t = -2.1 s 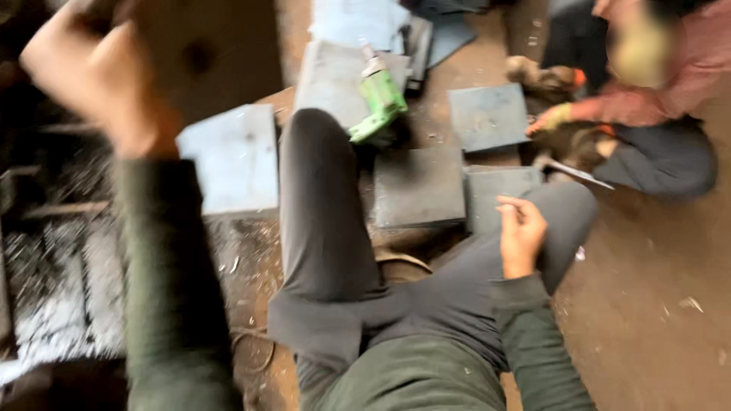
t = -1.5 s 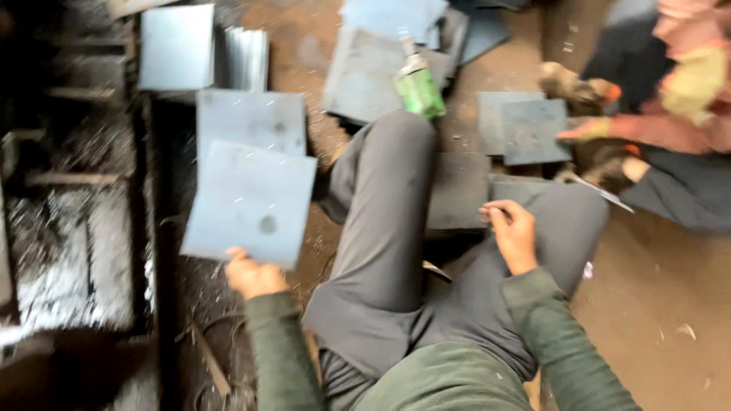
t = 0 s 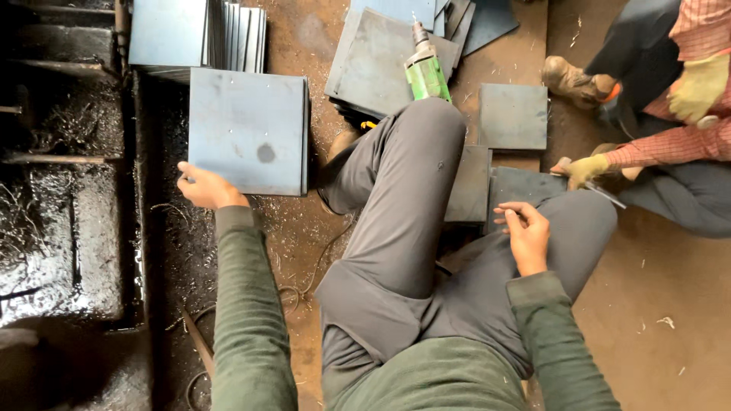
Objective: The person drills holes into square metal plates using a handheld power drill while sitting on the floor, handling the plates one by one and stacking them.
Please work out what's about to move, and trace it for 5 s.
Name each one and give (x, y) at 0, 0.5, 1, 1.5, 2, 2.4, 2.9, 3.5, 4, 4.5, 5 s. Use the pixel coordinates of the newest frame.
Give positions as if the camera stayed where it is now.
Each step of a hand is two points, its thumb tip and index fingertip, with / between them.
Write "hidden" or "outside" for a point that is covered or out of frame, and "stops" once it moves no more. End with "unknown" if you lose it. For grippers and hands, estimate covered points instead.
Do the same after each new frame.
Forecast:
square blue-grey metal plate with a dark spot: (246, 131) (254, 127) (285, 131) stops
green corded power drill: (426, 75) (426, 75) (426, 75) (426, 75) (426, 75) (426, 75) (474, 107) (498, 208) (501, 218) stops
left hand: (174, 166)/(186, 168) (189, 157)/(203, 156) (191, 148)/(201, 149) (321, 127)/(291, 89) (354, 73)/(335, 47) (457, 130)/(423, 93) (466, 143)/(463, 129) (502, 247)/(485, 227) (509, 253)/(490, 237) stops
right hand: (508, 210)/(502, 206) (497, 205)/(490, 200) (508, 211)/(501, 206) (531, 224)/(525, 218) (534, 250)/(528, 243) (523, 245)/(516, 238) (534, 231)/(525, 225) (517, 201)/(502, 188) (518, 211)/(500, 202) stops

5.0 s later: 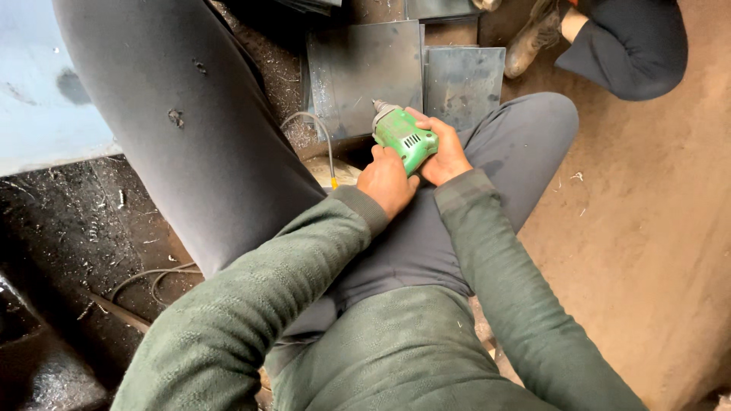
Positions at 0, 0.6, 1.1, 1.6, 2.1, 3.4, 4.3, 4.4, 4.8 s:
green corded power drill: (402, 135) (403, 135) (402, 136) (402, 135) (402, 134) (401, 134) (348, 101) (349, 99) (349, 94)
left hand: (415, 181)/(391, 160) (415, 181)/(391, 161) (415, 182)/(389, 161) (416, 180)/(390, 161) (417, 179)/(391, 160) (417, 175)/(391, 157) (413, 143)/(382, 150) stops
right hand: (421, 123)/(402, 109) (421, 123)/(403, 108) (420, 123)/(402, 109) (421, 123)/(403, 108) (420, 121)/(402, 106) (421, 118)/(404, 107) (371, 99)/(370, 98) stops

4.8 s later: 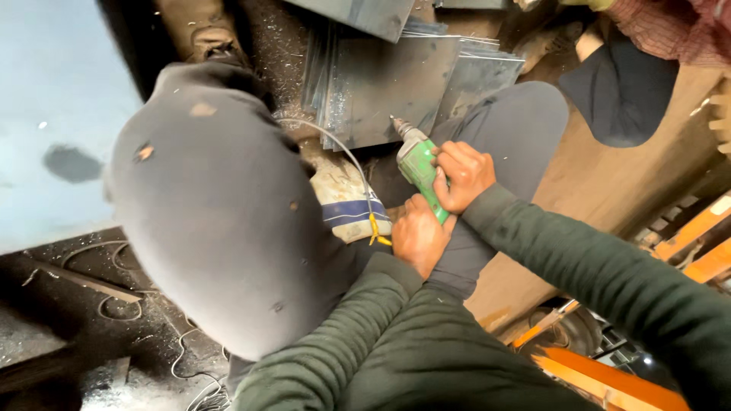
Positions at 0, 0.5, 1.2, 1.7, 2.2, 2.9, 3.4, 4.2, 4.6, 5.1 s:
green corded power drill: (419, 163) (421, 157) (422, 157) (422, 155) (421, 151) (433, 176) (438, 178) (435, 155) stops
left hand: (455, 216)/(425, 207) (455, 215)/(425, 209) (456, 216)/(426, 208) (457, 215)/(427, 207) (457, 210)/(426, 203) (459, 218)/(432, 203) (455, 224)/(431, 204) (453, 203)/(429, 184) stops
right hand: (440, 171)/(439, 168) (445, 171)/(442, 162) (446, 174)/(443, 161) (445, 171)/(440, 160) (444, 169)/(442, 158) (460, 166)/(454, 159) (453, 169)/(453, 154) (452, 147)/(457, 125) stops

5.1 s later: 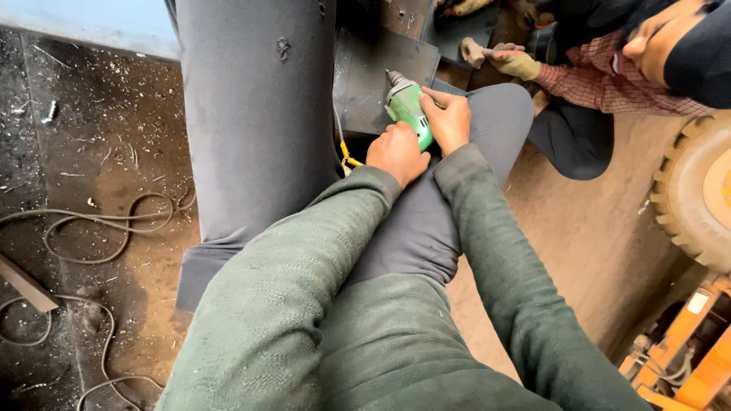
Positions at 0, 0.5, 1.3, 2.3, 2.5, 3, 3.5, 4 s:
green corded power drill: (408, 106) (409, 106) (405, 94) (397, 77) (399, 77) (398, 71) stops
left hand: (425, 154)/(402, 137) (424, 153)/(402, 137) (434, 138)/(411, 132) (432, 131)/(403, 127) (432, 130)/(405, 127) (435, 122)/(407, 119) stops
right hand: (424, 96)/(426, 88) (424, 95)/(427, 87) (417, 76)/(416, 74) (417, 69)/(408, 63) (421, 71)/(409, 61) (424, 66)/(411, 55) stops

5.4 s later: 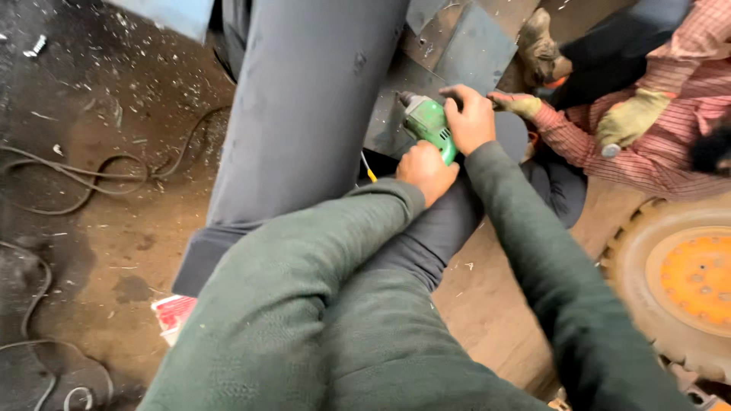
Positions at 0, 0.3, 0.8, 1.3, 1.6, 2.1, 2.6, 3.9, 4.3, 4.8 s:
green corded power drill: (427, 120) (438, 130) (431, 127) (419, 123) (421, 125) (426, 106) (428, 93) (413, 73) (410, 69) (416, 62)
left hand: (455, 167)/(428, 157) (452, 176)/(431, 159) (452, 174)/(425, 155) (413, 143)/(405, 140) (413, 154)/(403, 146) (434, 145)/(422, 137) (441, 138)/(425, 126) (416, 100)/(412, 81) (414, 128)/(410, 77) (423, 127)/(405, 77)
right hand: (446, 103)/(444, 96) (443, 121)/(447, 113) (439, 116)/(444, 107) (438, 112)/(433, 104) (438, 119)/(433, 109) (440, 97)/(439, 87) (440, 81)/(440, 71) (430, 61)/(431, 63) (429, 64)/(421, 62) (422, 58)/(423, 63)

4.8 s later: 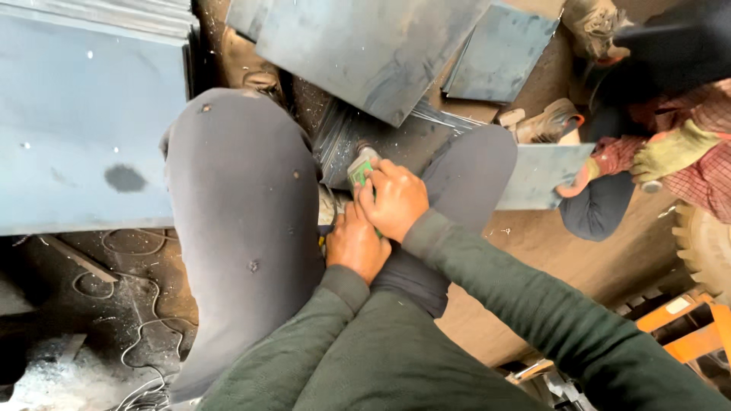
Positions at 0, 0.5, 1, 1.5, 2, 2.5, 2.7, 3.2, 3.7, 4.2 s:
left hand: (381, 232)/(357, 184) (381, 233)/(356, 182) (382, 232)/(358, 177) (381, 234)/(357, 180) (383, 229)/(357, 176) (380, 222)/(353, 179) (384, 217)/(358, 178) (383, 217)/(371, 188) (380, 210)/(371, 184) (381, 210)/(371, 182)
right hand: (364, 183)/(369, 179) (369, 179)/(371, 173) (370, 178)/(371, 169) (368, 181)/(369, 174) (369, 176)/(369, 170) (363, 177)/(367, 173) (368, 176)/(372, 167) (387, 171)/(392, 152) stops

